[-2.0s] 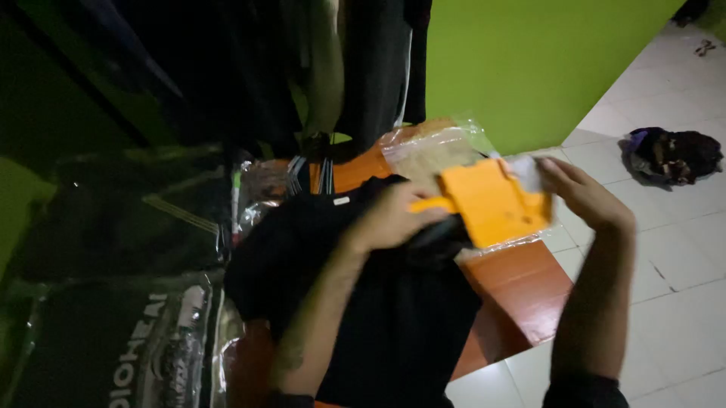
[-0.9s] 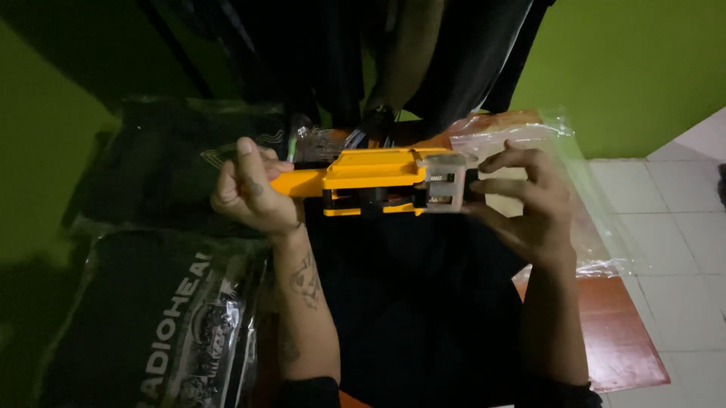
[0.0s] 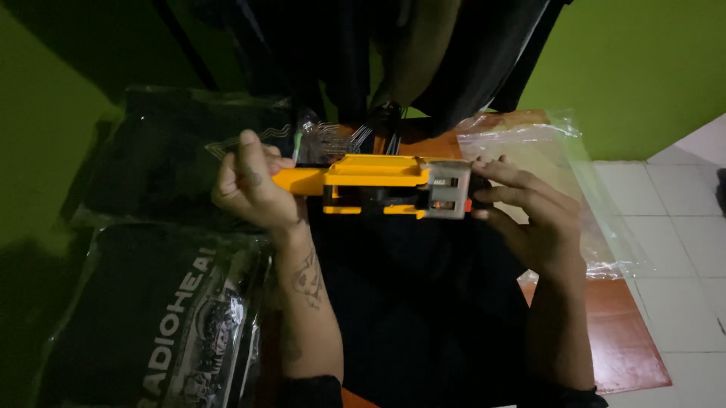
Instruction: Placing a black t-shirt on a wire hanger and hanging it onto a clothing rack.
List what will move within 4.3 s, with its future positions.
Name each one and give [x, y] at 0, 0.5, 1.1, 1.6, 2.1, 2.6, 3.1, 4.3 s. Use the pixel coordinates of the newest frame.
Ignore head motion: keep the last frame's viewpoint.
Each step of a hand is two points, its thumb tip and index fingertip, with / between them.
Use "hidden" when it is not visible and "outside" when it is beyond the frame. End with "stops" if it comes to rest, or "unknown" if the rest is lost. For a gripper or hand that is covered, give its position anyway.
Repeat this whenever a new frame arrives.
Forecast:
right hand: [474, 210]/[482, 190] [469, 211]/[481, 190] [471, 206]/[482, 189] [466, 201]/[481, 180] [473, 199]/[487, 177] [467, 193]/[481, 178] [466, 195]/[481, 180] [470, 208]/[477, 188]

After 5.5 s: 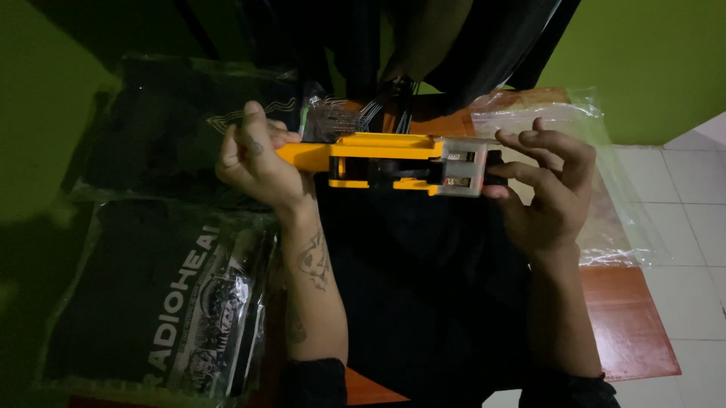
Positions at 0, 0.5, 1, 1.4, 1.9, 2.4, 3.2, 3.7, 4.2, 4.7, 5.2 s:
right hand: [478, 188]/[498, 166] [473, 192]/[492, 171] [491, 179]/[497, 172] [492, 180]/[501, 164] [480, 169]/[489, 162] [474, 174]/[486, 165] [471, 173]/[489, 162] [474, 169]/[488, 164] [483, 178]/[489, 170] [476, 174]/[486, 165] [477, 181]/[484, 169]

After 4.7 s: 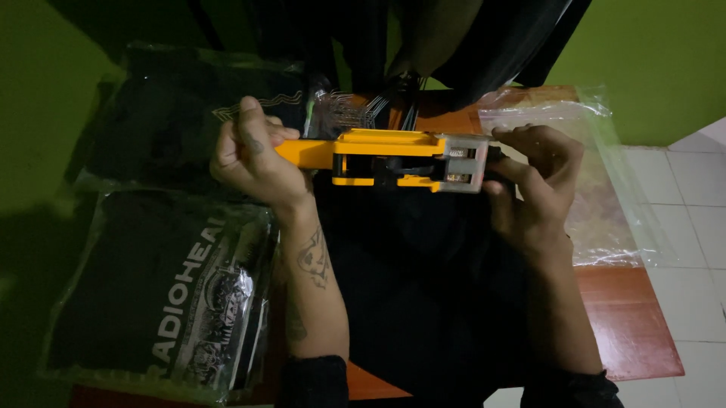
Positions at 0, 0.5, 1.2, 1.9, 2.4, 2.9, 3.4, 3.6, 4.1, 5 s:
yellow price label gun: [385, 159] [384, 161] [380, 163] [373, 165] [371, 162] stops
left hand: [244, 106]/[272, 140] [244, 109]/[272, 143] [240, 110]/[269, 144] [232, 112]/[261, 148] [233, 106]/[259, 141] [232, 106]/[260, 140] [229, 107]/[257, 145] [229, 107]/[257, 144] [224, 106]/[252, 142] [223, 104]/[254, 141]
right hand: [484, 172]/[494, 162] [485, 179]/[492, 167] [481, 180]/[493, 175] [464, 184]/[483, 177] [472, 187]/[486, 172] [467, 193]/[483, 174] [463, 192]/[480, 174] [463, 188]/[478, 177] stops

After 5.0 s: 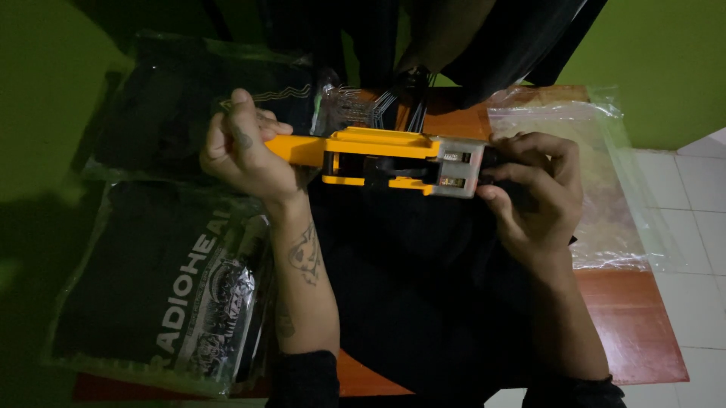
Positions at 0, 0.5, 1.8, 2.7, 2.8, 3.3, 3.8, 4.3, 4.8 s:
left hand: [234, 97]/[265, 136] [238, 99]/[265, 136] [250, 104]/[276, 141] [252, 97]/[281, 128] [248, 97]/[278, 135] [246, 98]/[273, 133] [248, 99]/[274, 138] [247, 98]/[277, 133] [241, 95]/[270, 130]
right hand: [476, 186]/[495, 176] [482, 182]/[495, 172] [494, 169]/[496, 179] [501, 168]/[499, 182] [500, 168]/[499, 176] [479, 178]/[498, 166] [481, 175]/[494, 169] [480, 173]/[493, 173] [476, 181]/[489, 168]

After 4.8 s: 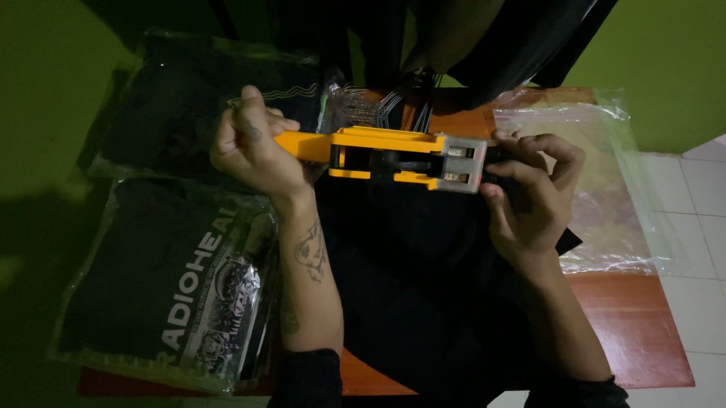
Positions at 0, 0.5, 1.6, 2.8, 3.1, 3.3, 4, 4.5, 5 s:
right hand: [479, 181]/[492, 168] [492, 178]/[496, 164] [481, 182]/[489, 169] [484, 177]/[491, 165] [489, 185]/[493, 169] [487, 180]/[493, 168] [485, 180]/[490, 167] [481, 179]/[487, 162] [496, 180]/[492, 169]

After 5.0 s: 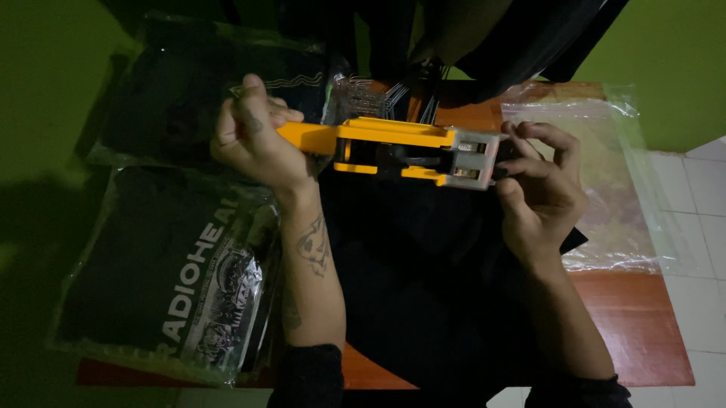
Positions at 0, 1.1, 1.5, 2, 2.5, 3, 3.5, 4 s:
right hand: [506, 177]/[501, 167] [489, 172]/[494, 162] [490, 175]/[495, 164] [489, 176]/[493, 167] stops

